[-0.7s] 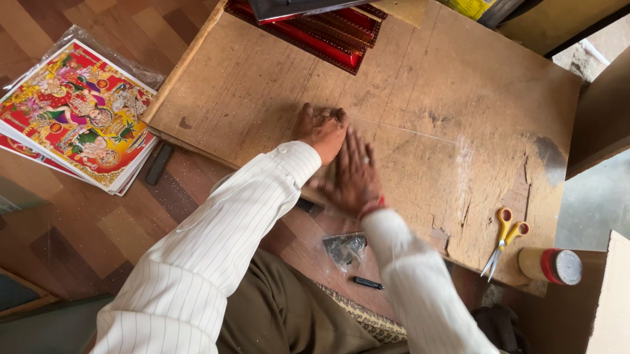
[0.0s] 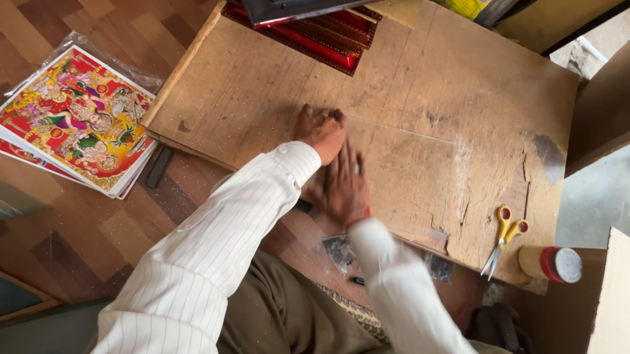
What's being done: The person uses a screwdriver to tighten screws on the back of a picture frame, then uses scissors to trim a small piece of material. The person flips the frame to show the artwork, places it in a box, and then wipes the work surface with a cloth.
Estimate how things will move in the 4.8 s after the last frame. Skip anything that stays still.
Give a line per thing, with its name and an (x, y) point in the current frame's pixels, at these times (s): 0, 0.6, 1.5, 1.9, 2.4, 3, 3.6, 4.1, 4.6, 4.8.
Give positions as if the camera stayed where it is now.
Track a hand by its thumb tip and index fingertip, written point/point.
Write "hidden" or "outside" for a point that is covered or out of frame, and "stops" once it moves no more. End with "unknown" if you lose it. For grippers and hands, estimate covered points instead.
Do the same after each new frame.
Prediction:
left hand: (336, 130)/(338, 110) (331, 169)/(332, 107) (328, 177)/(327, 112) (331, 170)/(324, 109) (334, 173)/(327, 110) (330, 173)/(335, 115) (324, 168)/(334, 115) (327, 176)/(334, 114) (321, 170)/(329, 113) (319, 174)/(329, 114)
right hand: (303, 183)/(334, 142) (337, 166)/(350, 134) (382, 142)/(418, 122) (337, 180)/(336, 143) (341, 167)/(341, 134) (338, 157)/(340, 125) (330, 147)/(345, 118) (409, 153)/(442, 137) (295, 198)/(336, 163) (347, 176)/(391, 149)

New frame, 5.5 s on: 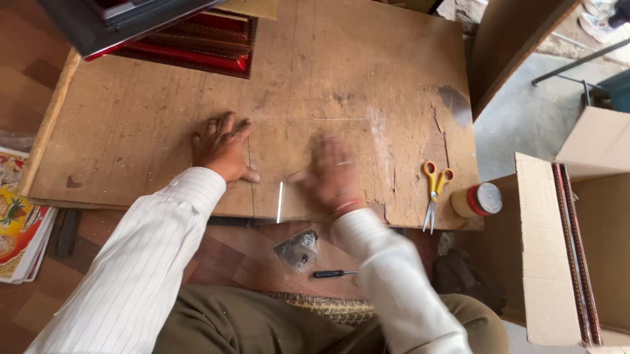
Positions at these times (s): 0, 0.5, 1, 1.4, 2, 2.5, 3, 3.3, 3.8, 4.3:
dark brown cloth: (463, 277) (463, 277) (463, 277) (463, 277) (463, 277) (463, 277) (463, 277) (463, 277) (456, 274) (450, 270)
left hand: (258, 182)/(248, 119) (259, 183)/(250, 122) (259, 169)/(256, 119) (258, 169)/(255, 117) (252, 154)/(256, 117) (251, 171)/(248, 120) (246, 169)/(246, 119) (249, 167)/(245, 117) (236, 193)/(228, 193) (343, 243)/(340, 230)
right hand: (290, 178)/(319, 139) (271, 170)/(289, 124) (259, 162)/(274, 122) (244, 261)/(262, 206) (237, 224)/(258, 169) (261, 170)/(293, 125) (231, 201)/(256, 151) (329, 174)/(362, 142) (497, 201)/(418, 175) (441, 289)/(460, 272)

